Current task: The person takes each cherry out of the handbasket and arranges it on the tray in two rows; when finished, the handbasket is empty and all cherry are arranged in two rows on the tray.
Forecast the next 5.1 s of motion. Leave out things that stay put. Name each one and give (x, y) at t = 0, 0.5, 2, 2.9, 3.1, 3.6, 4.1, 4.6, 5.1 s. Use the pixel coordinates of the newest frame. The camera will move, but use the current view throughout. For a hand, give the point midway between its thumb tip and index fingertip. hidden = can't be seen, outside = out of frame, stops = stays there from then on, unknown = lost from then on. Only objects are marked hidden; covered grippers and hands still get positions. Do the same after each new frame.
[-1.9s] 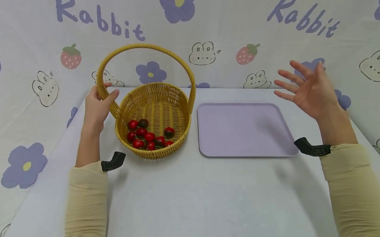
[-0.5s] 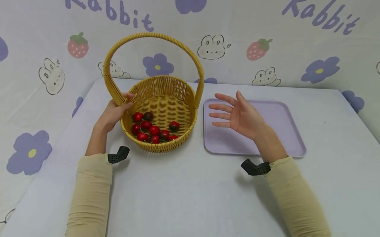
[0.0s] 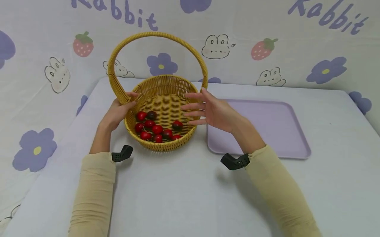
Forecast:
red cherry with stem: (178, 125) (178, 125) (172, 125) (174, 116) (180, 114) (212, 97) (233, 84) (227, 90) (221, 103)
right hand: (195, 96) (173, 100) (174, 125) (178, 115) (183, 113) (213, 95) (234, 82) (226, 87) (222, 101)

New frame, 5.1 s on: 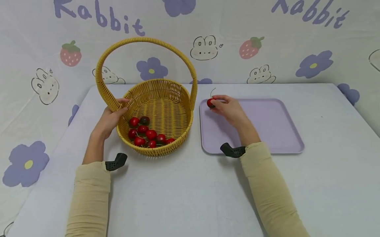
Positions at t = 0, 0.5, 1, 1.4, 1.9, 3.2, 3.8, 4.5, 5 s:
red cherry with stem: (211, 103) (210, 110) stops
right hand: (213, 102) (212, 108) (211, 109) (211, 109) (211, 109) (229, 89) (230, 75) (180, 106) (162, 118)

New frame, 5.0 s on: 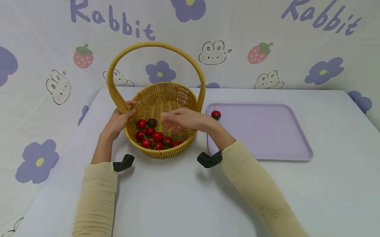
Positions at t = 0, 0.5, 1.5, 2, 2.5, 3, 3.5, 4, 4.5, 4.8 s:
red cherry with stem: (167, 141) (167, 141) (166, 140) (163, 136) (162, 121) (171, 114) (185, 112) (204, 100) (220, 92) (226, 94)
right hand: (169, 120) (168, 127) (169, 138) (166, 133) (166, 121) (174, 114) (186, 110) (205, 101) (220, 93) (226, 94)

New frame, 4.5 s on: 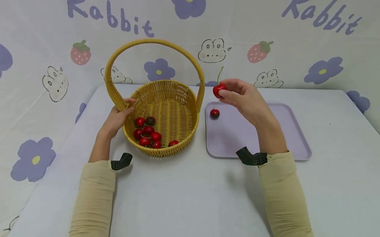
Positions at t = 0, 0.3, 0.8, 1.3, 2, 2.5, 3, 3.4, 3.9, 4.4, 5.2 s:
red cherry with stem: (220, 91) (226, 93) (228, 105) (226, 113) stops
right hand: (220, 92) (225, 93) (227, 104) (226, 110) (226, 113) (227, 112) (229, 111) (235, 103) (241, 87) (236, 83) (187, 108)

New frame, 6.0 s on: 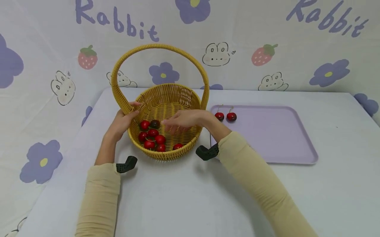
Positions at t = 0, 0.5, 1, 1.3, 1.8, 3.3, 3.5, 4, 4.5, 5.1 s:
red cherry with stem: (178, 147) (178, 147) (178, 147) (177, 146) (169, 138) (204, 114) (209, 110) (223, 102) (233, 99) (242, 100)
right hand: (170, 127) (171, 137) (171, 142) (175, 145) (170, 135) (205, 113) (210, 106) (222, 100) (232, 98) (241, 100)

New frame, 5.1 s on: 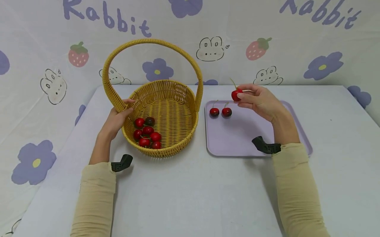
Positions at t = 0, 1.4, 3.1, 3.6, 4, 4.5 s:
red cherry with stem: (237, 95) (239, 111) stops
right hand: (235, 95) (237, 109) (240, 107) (246, 95) (244, 88) (235, 89)

